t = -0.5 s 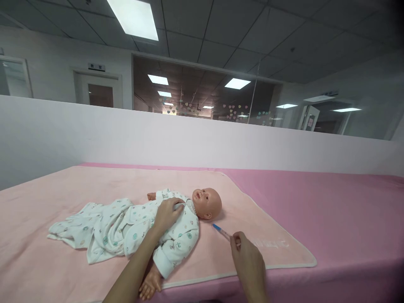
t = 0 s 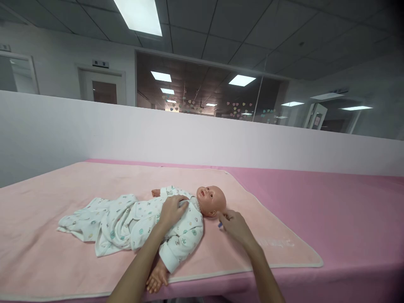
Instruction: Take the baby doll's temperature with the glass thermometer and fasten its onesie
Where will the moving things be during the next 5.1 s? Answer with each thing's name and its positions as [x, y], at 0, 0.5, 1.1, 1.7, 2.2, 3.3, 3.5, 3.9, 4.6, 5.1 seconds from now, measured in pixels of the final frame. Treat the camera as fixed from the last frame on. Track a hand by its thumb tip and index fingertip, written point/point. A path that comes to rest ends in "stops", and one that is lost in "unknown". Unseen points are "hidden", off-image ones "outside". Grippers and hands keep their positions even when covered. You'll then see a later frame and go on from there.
glass thermometer with blue end: [223, 229] [206, 204] [211, 226] [222, 234] [216, 221] [207, 199] [205, 194] [210, 210] [217, 235] [217, 235]
right hand: [223, 208]/[223, 220] [202, 186]/[203, 177] [207, 221]/[208, 230] [217, 228]/[217, 235] [211, 205]/[212, 225] [195, 179]/[199, 192] [181, 205]/[188, 194] [192, 218]/[200, 230] [214, 209]/[202, 205] [188, 202]/[182, 197]

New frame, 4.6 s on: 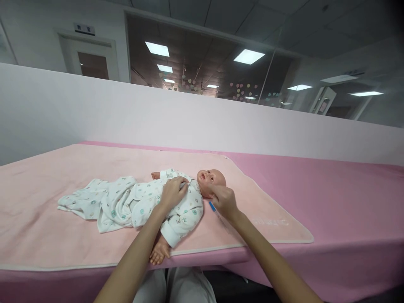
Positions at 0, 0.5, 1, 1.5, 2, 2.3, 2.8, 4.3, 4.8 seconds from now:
white patterned onesie: [143, 203] [149, 203] [149, 202] [148, 203] [147, 203] [146, 203] [146, 203] [151, 210] [152, 211]
left hand: [186, 184]/[189, 184] [186, 185]/[187, 185] [184, 184]/[187, 185] [184, 185]/[190, 178] [187, 183]/[190, 180] [184, 186]/[190, 180] [186, 183]/[189, 181] [173, 186]/[174, 188] [172, 184]/[175, 186]
right hand: [215, 191]/[203, 187] [190, 184]/[183, 179] [190, 187]/[182, 178] [192, 185]/[186, 175] [192, 185]/[185, 178] [193, 186]/[186, 177] [191, 186]/[185, 176] [175, 189]/[177, 189] [174, 188]/[177, 190]

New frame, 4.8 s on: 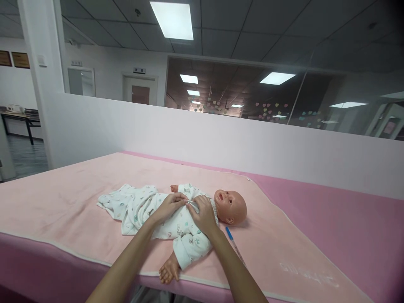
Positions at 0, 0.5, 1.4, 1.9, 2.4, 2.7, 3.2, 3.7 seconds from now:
left hand: [189, 200]/[191, 201] [188, 199]/[191, 201] [187, 197]/[189, 199] [174, 209]/[176, 211] [175, 209]/[177, 209] [172, 209]/[176, 208] [169, 211]/[174, 210] [168, 211]/[172, 209]

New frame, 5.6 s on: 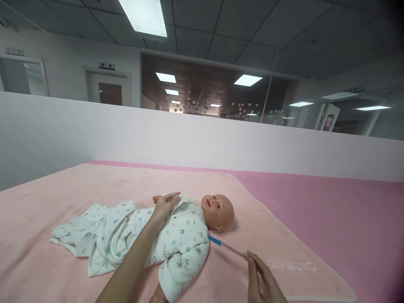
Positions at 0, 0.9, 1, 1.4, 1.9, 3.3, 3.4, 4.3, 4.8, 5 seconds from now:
white patterned onesie: [161, 237] [153, 238] [152, 240] [153, 241] [162, 242] [158, 244] stops
left hand: [182, 198]/[181, 194] [158, 204]/[163, 207] [160, 204]/[164, 209] [169, 200]/[170, 207] [174, 196]/[172, 188] [179, 201]/[171, 208] stops

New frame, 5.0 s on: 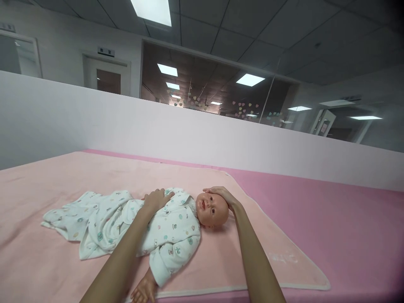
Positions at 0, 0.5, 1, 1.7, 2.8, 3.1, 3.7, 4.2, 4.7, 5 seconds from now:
white patterned onesie: [153, 231] [153, 231] [153, 231] [153, 231] [153, 231] [153, 231] [153, 231] [145, 231] stops
left hand: [174, 192]/[166, 196] [173, 191]/[163, 197] [173, 192]/[163, 198] [169, 194]/[159, 202] [166, 192]/[158, 193] [163, 192]/[157, 191] [178, 208]/[180, 201] [169, 192]/[171, 196] [169, 193]/[173, 195] [173, 201]/[174, 201]
right hand: [210, 191]/[206, 191] [211, 191]/[204, 192] [210, 191]/[204, 195] [213, 191]/[206, 194] [215, 188]/[211, 182] [214, 190]/[208, 192] [199, 195]/[198, 199] [180, 201]/[175, 204] [180, 199]/[174, 197] [194, 190]/[191, 184]

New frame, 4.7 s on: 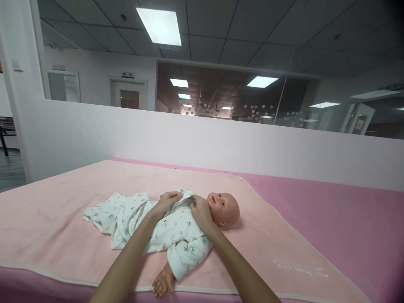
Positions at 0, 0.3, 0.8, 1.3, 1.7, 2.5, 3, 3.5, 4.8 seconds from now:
glass thermometer with blue end: hidden [196, 200] [190, 196] [189, 195] [191, 195] [245, 249] stops
white patterned onesie: [163, 227] [163, 229] [162, 229] [162, 229] [162, 229] [162, 229] [162, 229] [158, 223] [155, 222]
left hand: [183, 195]/[186, 197] [187, 203]/[188, 203] [179, 192]/[181, 197] [178, 195]/[181, 193] [179, 192]/[183, 190] [184, 199]/[188, 198] [187, 201]/[189, 203] [198, 197]/[194, 207] [197, 201]/[200, 205]
right hand: [194, 202]/[188, 199] [206, 192]/[203, 187] [202, 194]/[200, 193] [201, 196]/[201, 194] [203, 196]/[201, 194] [247, 260]/[245, 255] [198, 209]/[193, 198] [201, 211]/[197, 200] [200, 206]/[196, 206]

